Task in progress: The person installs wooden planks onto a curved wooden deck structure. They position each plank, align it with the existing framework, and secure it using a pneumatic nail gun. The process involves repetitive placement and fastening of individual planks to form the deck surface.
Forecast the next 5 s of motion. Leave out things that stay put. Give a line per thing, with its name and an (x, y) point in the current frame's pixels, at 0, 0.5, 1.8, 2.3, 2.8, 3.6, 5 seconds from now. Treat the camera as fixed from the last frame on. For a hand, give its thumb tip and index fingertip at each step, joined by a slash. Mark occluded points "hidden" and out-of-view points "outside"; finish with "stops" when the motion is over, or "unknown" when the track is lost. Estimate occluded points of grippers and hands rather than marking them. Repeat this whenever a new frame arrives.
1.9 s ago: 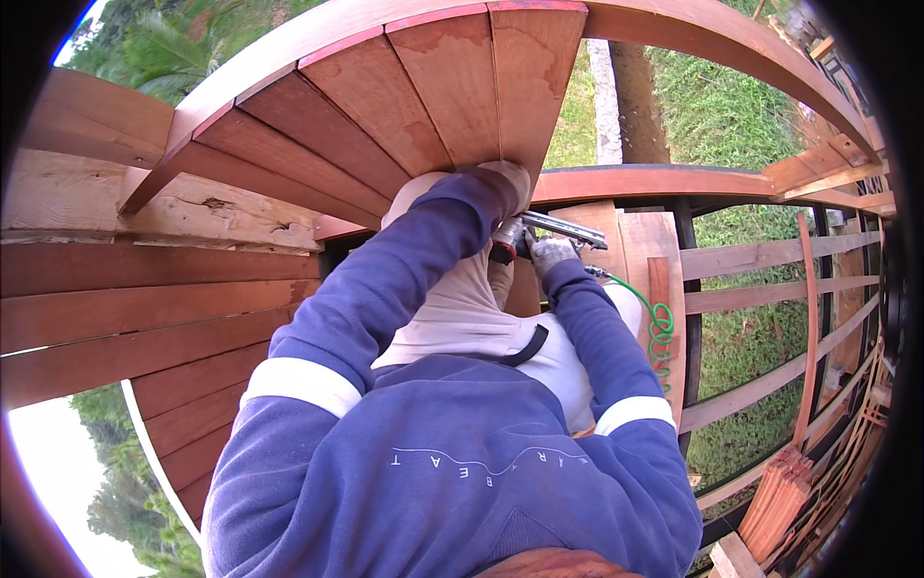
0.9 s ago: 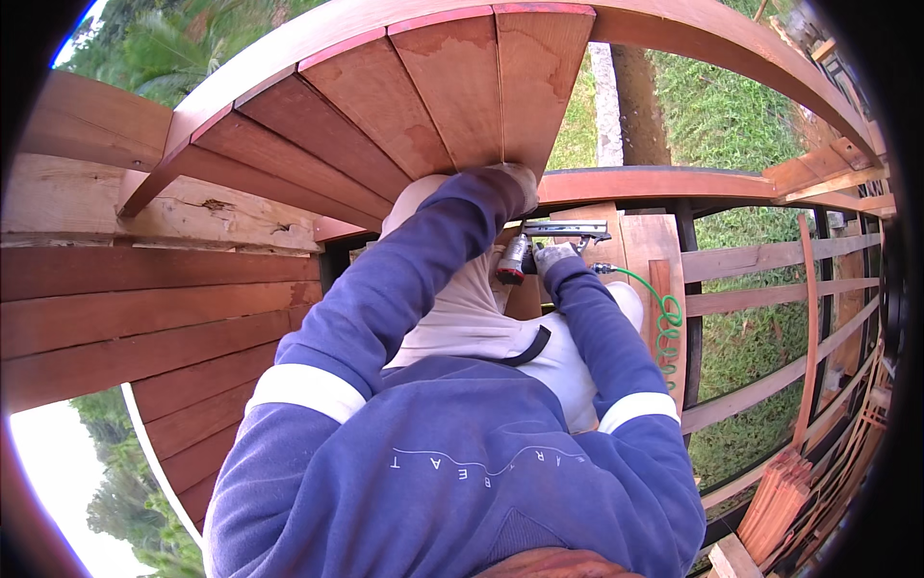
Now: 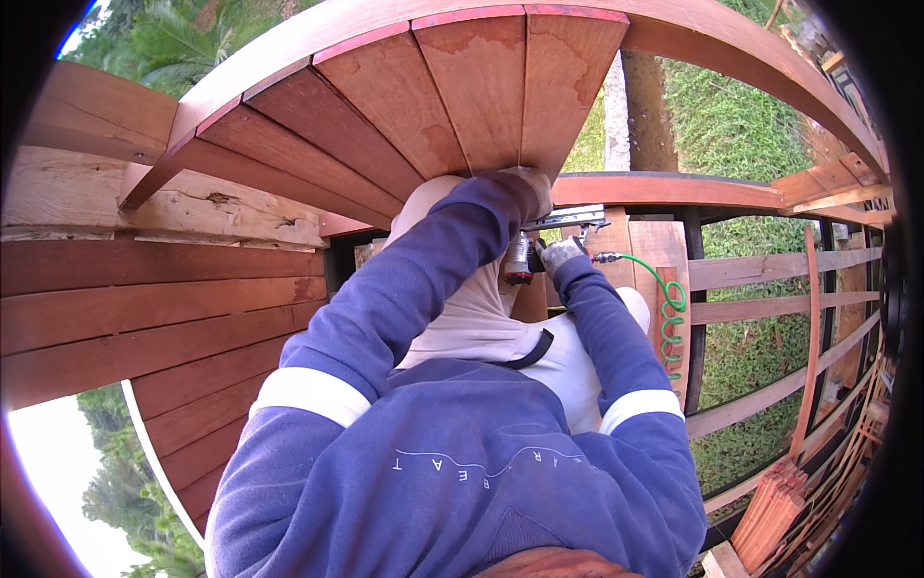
pneumatic nail gun: (546, 231) (554, 236) (612, 445) (593, 446) (594, 447) (585, 458) (585, 458)
left hand: (549, 204)/(535, 197) (551, 205)/(532, 197) outside outside outside outside (534, 68)/(537, 40)
right hand: (548, 255)/(541, 246) (559, 258)/(552, 248) (586, 432)/(609, 440) (556, 434)/(573, 437) (559, 438)/(580, 439) (604, 344)/(637, 328) (409, 555)/(407, 544)

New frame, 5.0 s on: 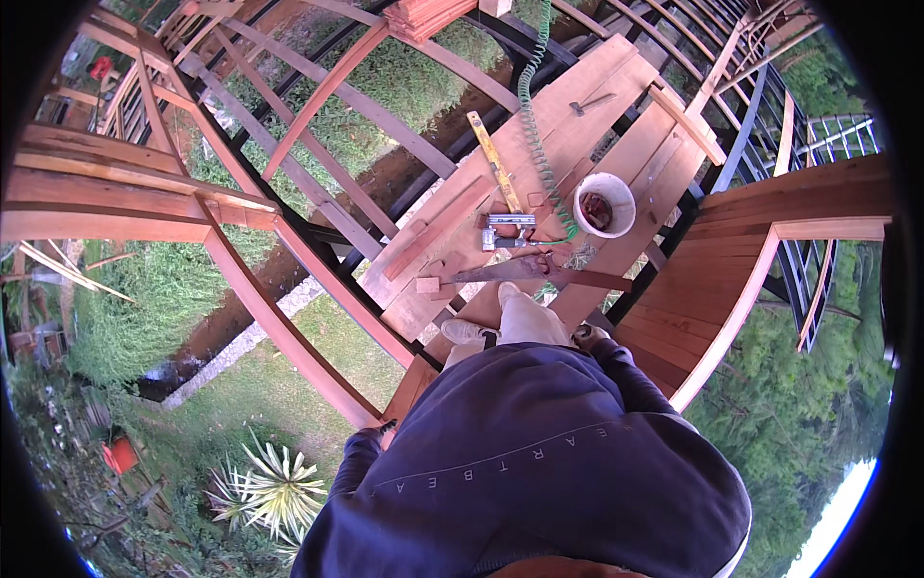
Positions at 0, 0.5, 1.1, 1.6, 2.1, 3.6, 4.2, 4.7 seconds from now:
left hand: (387, 419)/(370, 423) (376, 383)/(364, 390) (432, 301)/(428, 312) (427, 324)/(427, 335) (367, 348)/(359, 357) (289, 309)/(258, 322) stops
right hand: (575, 336)/(580, 332) (586, 339)/(590, 341) (618, 285)/(616, 286) (618, 281)/(617, 281) (599, 262)/(599, 266) (462, 268)/(465, 262) (476, 271)/(484, 275) (490, 256)/(498, 254)

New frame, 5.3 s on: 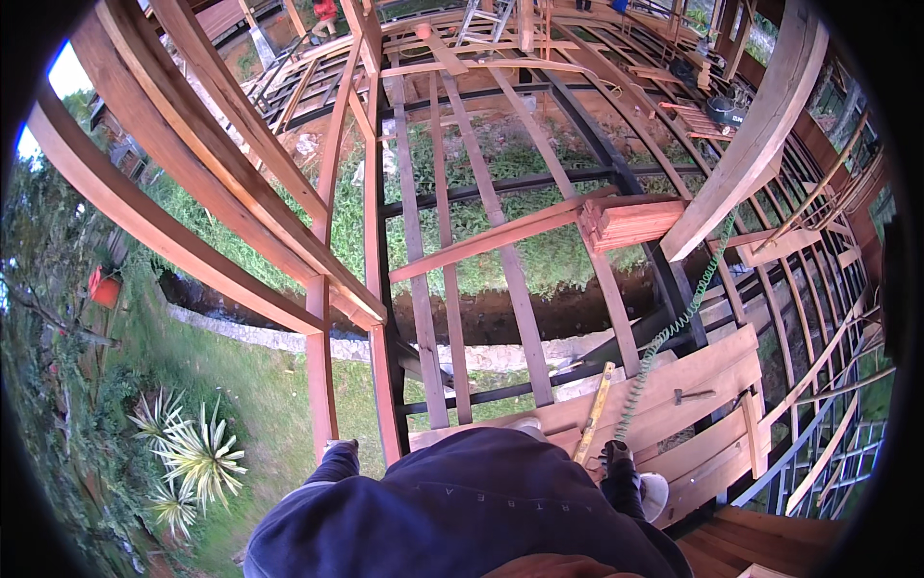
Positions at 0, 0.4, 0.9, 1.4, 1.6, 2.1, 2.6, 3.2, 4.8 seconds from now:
bundle of wooden planks: (638, 233) (638, 233) (638, 233) (638, 233) (638, 233) (638, 233) (638, 233) (648, 236) (448, 286)
left hand: (343, 441)/(323, 444) (417, 407)/(407, 418) (467, 359)/(458, 364) (486, 324)/(471, 333) (487, 313)/(479, 321) (484, 286)/(480, 295) (524, 314)/(519, 326) (611, 354)/(608, 366) (593, 431)/(600, 428)
right hand: (604, 448)/(599, 452) (605, 479)/(602, 479) (595, 482)/(590, 484) (611, 433)/(609, 436) (635, 385)/(632, 389) (644, 324)/(649, 328) (647, 259)/(652, 245) (628, 228)/(618, 219) (464, 288)/(424, 275)

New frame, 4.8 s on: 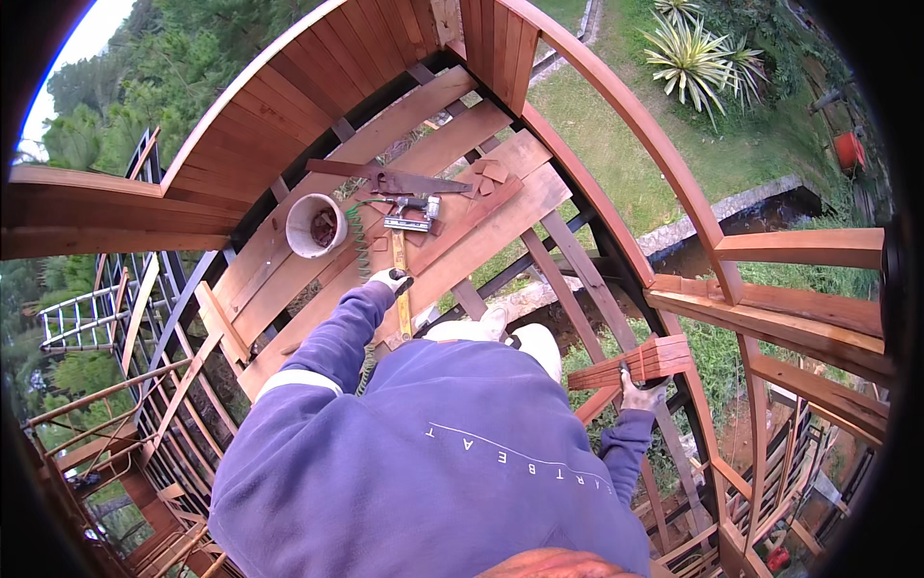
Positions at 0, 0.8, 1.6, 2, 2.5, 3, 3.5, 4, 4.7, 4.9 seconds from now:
bundle of wooden planks: (632, 363) (617, 161) (591, 104) (510, 119) (491, 138) (506, 156) (496, 160) (495, 160) (493, 184) (492, 176)
red plastic strap loop: (658, 357) (617, 133) (588, 47) (536, 81) (530, 150) (536, 181) (528, 204) (483, 210) stops
left hand: (410, 280)/(402, 285) (401, 243)/(398, 252) outside outside (456, 80)/(487, 80) (472, 110)/(489, 111) (470, 109)/(487, 114) (474, 113)/(489, 116) (468, 122)/(481, 129) (465, 114)/(479, 121)
right hand: (623, 369)/(667, 361) (602, 172)/(635, 140) (566, 66)/(603, 72) (520, 81)/(536, 108) (518, 135)/(518, 146) (528, 184)/(534, 187) (517, 212)/(522, 223) (482, 181)/(486, 185) (494, 178)/(499, 184) (494, 171)/(498, 177)

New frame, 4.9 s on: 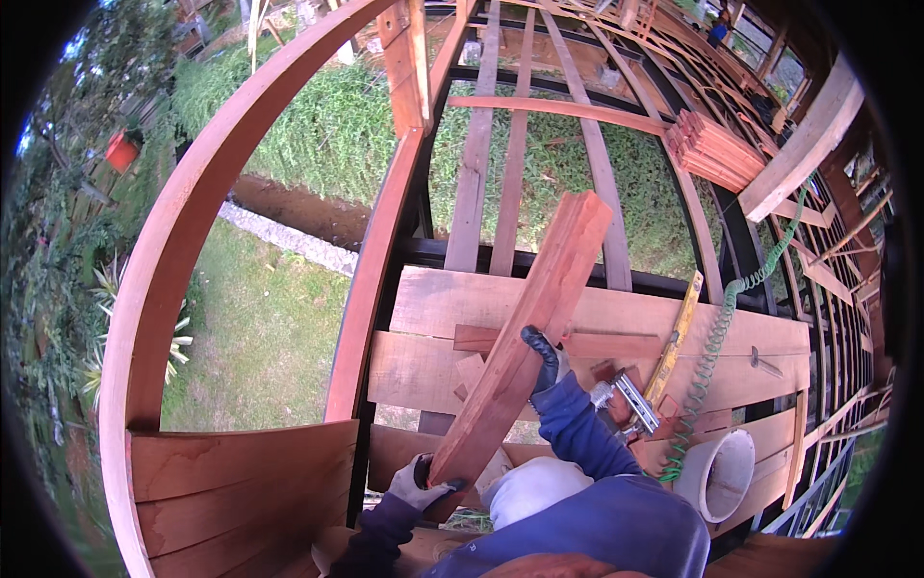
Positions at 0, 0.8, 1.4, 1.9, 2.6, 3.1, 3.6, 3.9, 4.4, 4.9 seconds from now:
bundle of wooden planks: (523, 344) (526, 347) (648, 286) (512, 283) (433, 372) (418, 364) stops
single wooden plank: hidden hidden hidden hidden (425, 349) (374, 426) (258, 300) (274, 352) (243, 384) (236, 384)
left hand: (453, 487)/(437, 460) (423, 511)/(412, 491) (479, 347)/(479, 361) (467, 455)/(418, 409) (420, 457)/(384, 437) (347, 556)/(310, 493) (63, 367)/(80, 342) (93, 356)/(138, 348) (135, 389)/(126, 336) (119, 373)/(134, 345)
right hand: (528, 336)/(526, 325) (575, 294)/(570, 273) (617, 311)/(623, 285) (501, 270)/(503, 258) (458, 374)/(472, 355) (406, 375)/(391, 361) (286, 404)/(282, 347) (310, 429)/(307, 376) (309, 430)/(295, 387) (302, 415)/(293, 388)

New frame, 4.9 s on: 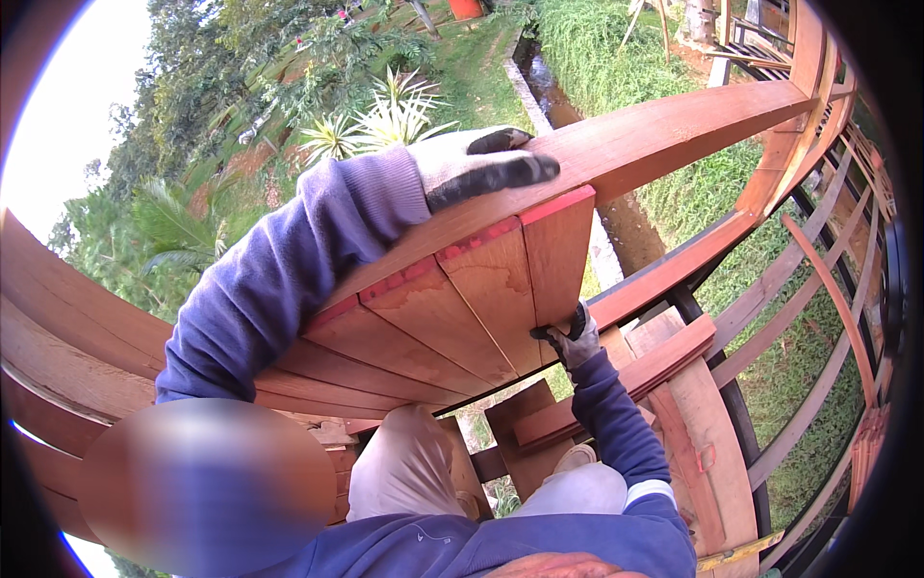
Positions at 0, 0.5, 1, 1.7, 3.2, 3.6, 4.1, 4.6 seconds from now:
left hand: (531, 171)/(543, 165) (539, 206)/(533, 162) (530, 198)/(538, 160) (542, 198)/(544, 146) (568, 225)/(575, 189) (555, 220)/(554, 174) (527, 197)/(522, 143) (534, 190)/(534, 155)

